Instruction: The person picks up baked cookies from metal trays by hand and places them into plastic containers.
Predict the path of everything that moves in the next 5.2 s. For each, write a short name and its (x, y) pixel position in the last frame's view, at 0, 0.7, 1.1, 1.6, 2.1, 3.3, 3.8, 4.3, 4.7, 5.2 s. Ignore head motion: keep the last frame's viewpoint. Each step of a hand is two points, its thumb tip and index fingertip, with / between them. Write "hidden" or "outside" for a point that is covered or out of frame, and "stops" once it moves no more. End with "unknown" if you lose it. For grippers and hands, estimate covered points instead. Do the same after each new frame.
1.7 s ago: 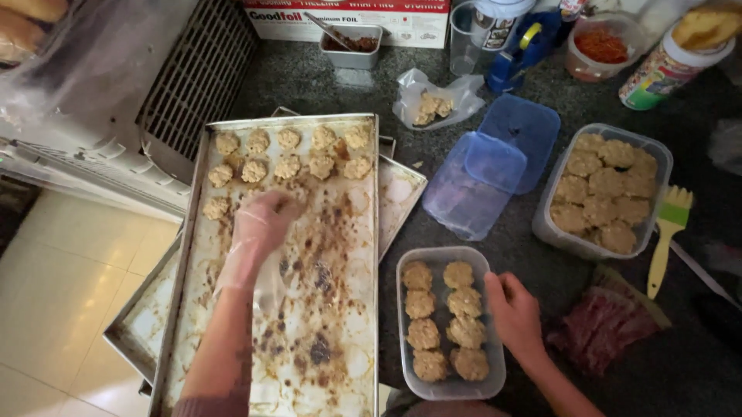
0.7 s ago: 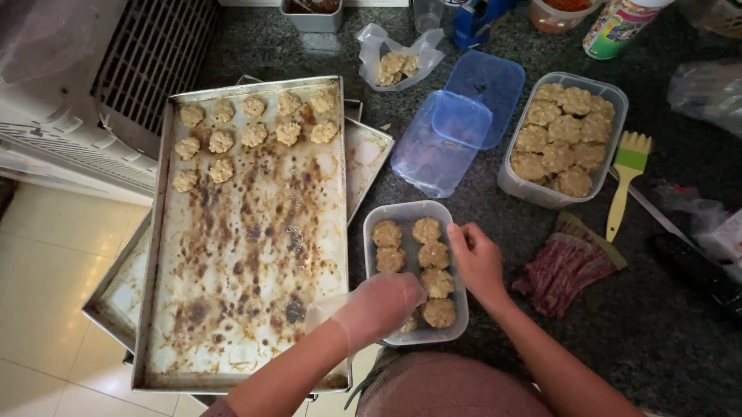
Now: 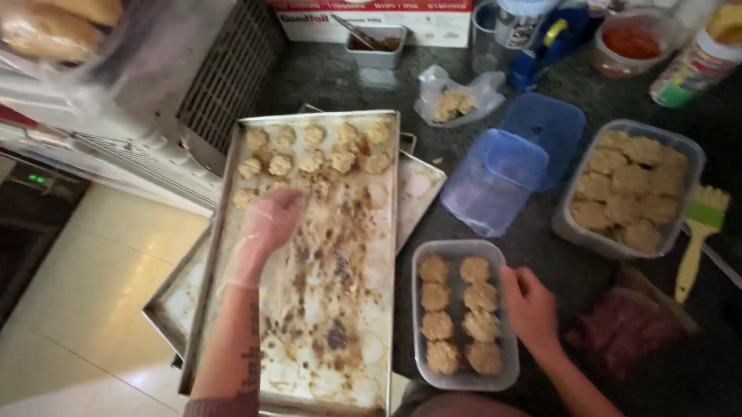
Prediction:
flower-shaped cookie: (281, 193) (282, 191) (282, 190) (441, 291) (442, 326) (435, 316) stops
flower-shaped cookie: (242, 198) (242, 198) (242, 198) (242, 198) (242, 198) hidden hidden (328, 210) (444, 284) (438, 285)
left hand: (299, 201)/(303, 195) (293, 193)/(284, 175) (281, 196)/(295, 196) (427, 310)/(446, 302) (439, 315)/(435, 321) (244, 188)/(244, 185) (249, 190)/(249, 202) (338, 208)/(342, 210) (447, 294)/(445, 288) (443, 287)/(433, 289)
right hand: (506, 272)/(516, 297) (505, 269)/(509, 293) (507, 267)/(516, 294) (507, 267)/(502, 283) (499, 266)/(499, 281) (507, 266)/(508, 289) (509, 264)/(511, 287) (504, 262)/(507, 287) (498, 265)/(498, 279) (494, 266)/(492, 281)

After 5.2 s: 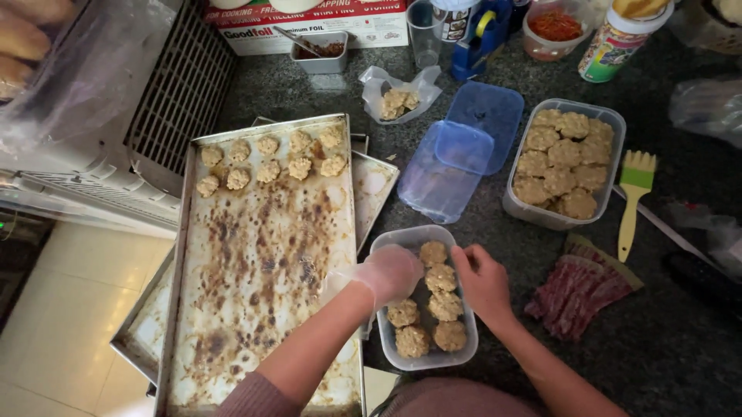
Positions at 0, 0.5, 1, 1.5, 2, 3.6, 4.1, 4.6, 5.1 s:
flower-shaped cookie: (333, 166) (333, 166) (333, 166) (330, 165) (326, 164) (436, 244) stops
flower-shaped cookie: (299, 168) (299, 168) (299, 168) (299, 168) (299, 168) (299, 168) (302, 172) (305, 176) (309, 180)
left hand: (410, 281)/(401, 283) (389, 246)/(393, 240) (320, 179)/(331, 159) (341, 161)/(340, 157) (327, 163)/(335, 172) (388, 230)/(395, 219) (300, 171)/(301, 155) (312, 170)/(303, 133) (312, 177)/(317, 181)

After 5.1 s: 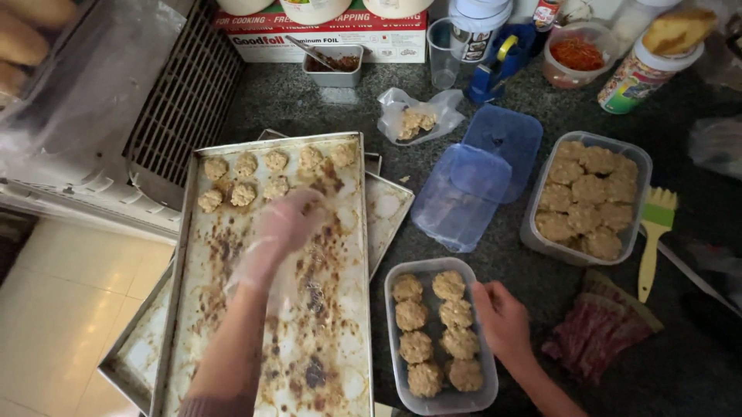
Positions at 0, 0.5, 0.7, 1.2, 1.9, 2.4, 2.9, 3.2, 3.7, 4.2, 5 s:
flower-shaped cookie: (318, 211) (417, 287) (414, 282) (409, 286) (406, 277) stops
flower-shaped cookie: (276, 186) (276, 186) (276, 186) (276, 186) hidden hidden (283, 191) (367, 260) (404, 309) (435, 351) (435, 351)
left hand: (323, 212)/(328, 214) (416, 304)/(414, 302) (412, 308)/(404, 298) (403, 304)/(401, 300) (276, 189)/(272, 181) (292, 181)/(279, 166) (294, 191)/(290, 206) (375, 270)/(374, 258) (432, 342)/(433, 339) (405, 314)/(413, 337) (250, 196)/(242, 192)
right hand: (475, 288)/(480, 312) (474, 286)/(478, 308) (473, 283)/(471, 301) (472, 287)/(473, 304) (477, 279)/(491, 302) (479, 279)/(490, 304) (476, 276)/(488, 302) (477, 276)/(478, 292) (474, 278)/(484, 300) stops

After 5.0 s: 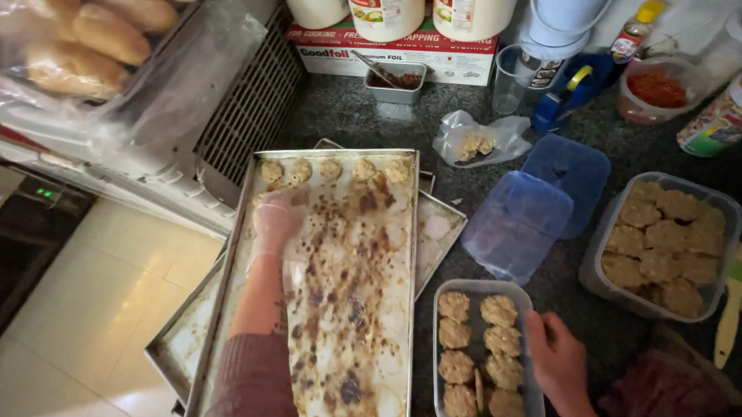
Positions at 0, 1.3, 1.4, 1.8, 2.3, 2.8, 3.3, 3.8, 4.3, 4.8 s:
flower-shaped cookie: hidden (400, 275) (456, 312) (465, 331) (474, 349) stops
flower-shaped cookie: (262, 203) (262, 203) (262, 203) (262, 203) (262, 203) (262, 203) (271, 202) (281, 201) (476, 308) (473, 312)
left hand: (301, 204)/(294, 198) (411, 276)/(419, 277) (456, 317)/(461, 324) (472, 337)/(467, 337) (420, 293)/(418, 296) (274, 216)/(265, 204) (275, 198)/(259, 197) (281, 200)/(281, 217) (480, 310)/(476, 297) (461, 305)/(463, 300)
right hand: (532, 317)/(537, 345) (527, 317)/(534, 344) (527, 317)/(535, 346) (521, 315)/(518, 333) (522, 317)/(524, 337) (529, 315)/(531, 340) stops

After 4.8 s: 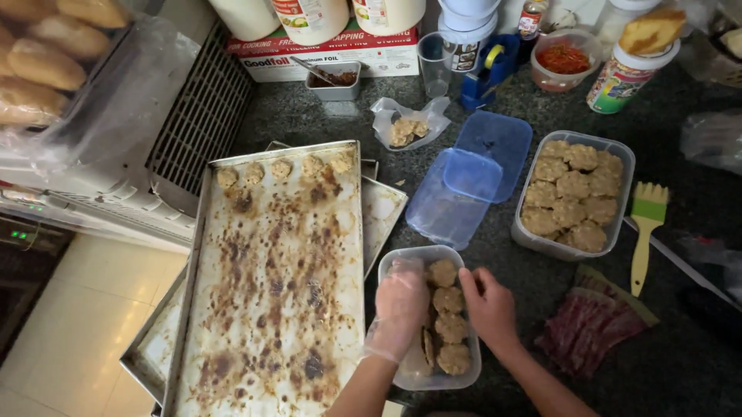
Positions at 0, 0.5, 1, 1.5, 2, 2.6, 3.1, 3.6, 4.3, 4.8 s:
flower-shaped cookie: (341, 162) (341, 162) (339, 162) (336, 162) (333, 163) hidden hidden (423, 281) stops
flower-shaped cookie: (312, 164) (312, 164) (312, 164) (312, 164) (312, 164) (312, 164) (312, 164) (312, 164) (332, 179) (354, 194)
left hand: (410, 275)/(413, 271) (320, 212)/(318, 203) (344, 170)/(346, 165) (354, 167)/(344, 157) (343, 170)/(345, 164) (426, 276)/(424, 274) (414, 275)/(419, 282) (304, 187)/(302, 191) (327, 157)/(312, 168) (361, 204)/(356, 199)

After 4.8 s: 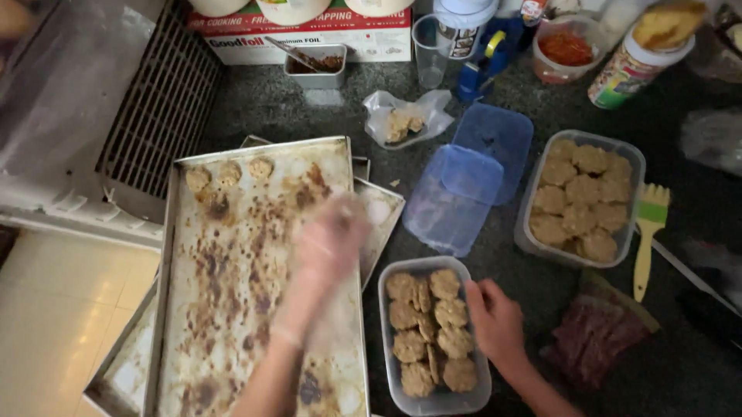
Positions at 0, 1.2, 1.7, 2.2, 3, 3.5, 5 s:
flower-shaped cookie: (351, 208) (426, 321) stops
flower-shaped cookie: (261, 168) (261, 168) (261, 168) (261, 163) (426, 344) hidden hidden
left hand: (359, 218)/(352, 212) (325, 260)/(330, 256) (259, 166)/(251, 178) (271, 167)/(259, 170) (430, 349)/(430, 346) (418, 351)/(426, 361) (240, 169)/(226, 165)

